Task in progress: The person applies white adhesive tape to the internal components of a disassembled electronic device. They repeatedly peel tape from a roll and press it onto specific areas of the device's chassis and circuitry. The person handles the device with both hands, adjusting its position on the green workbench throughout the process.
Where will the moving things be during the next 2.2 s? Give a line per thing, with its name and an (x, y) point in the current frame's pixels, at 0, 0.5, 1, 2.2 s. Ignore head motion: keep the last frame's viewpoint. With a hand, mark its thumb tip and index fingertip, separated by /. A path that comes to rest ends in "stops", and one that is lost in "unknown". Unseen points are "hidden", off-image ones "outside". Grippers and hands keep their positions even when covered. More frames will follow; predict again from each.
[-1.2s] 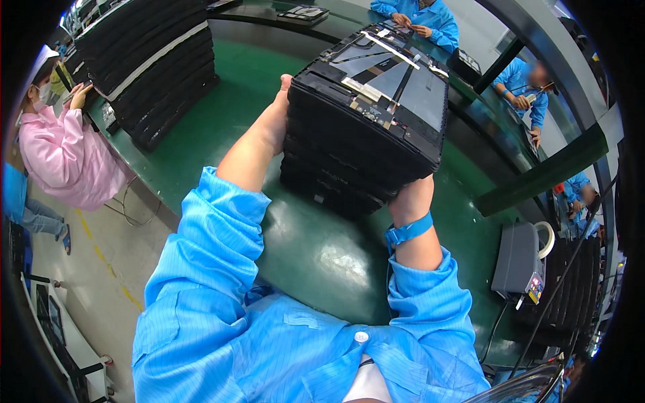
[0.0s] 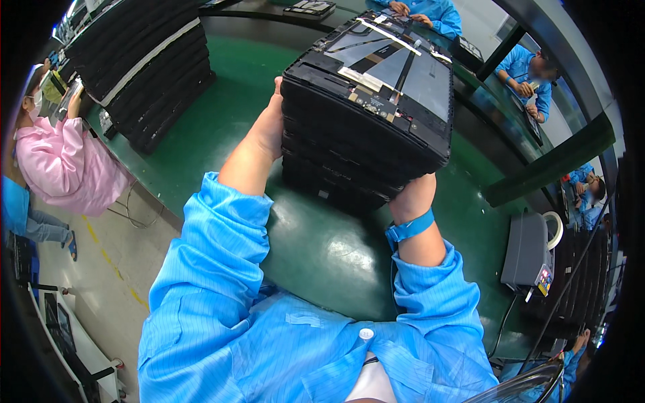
stack of black trays with an opened device on top: (363, 116) (346, 107) (355, 101) (355, 101)
left hand: (276, 71)/(316, 82) (248, 80)/(293, 73) (372, 129)/(343, 34) (514, 317)/(522, 285)
right hand: (433, 141)/(403, 121) (440, 132)/(413, 102) (447, 296)/(465, 249) (538, 314)/(535, 309)

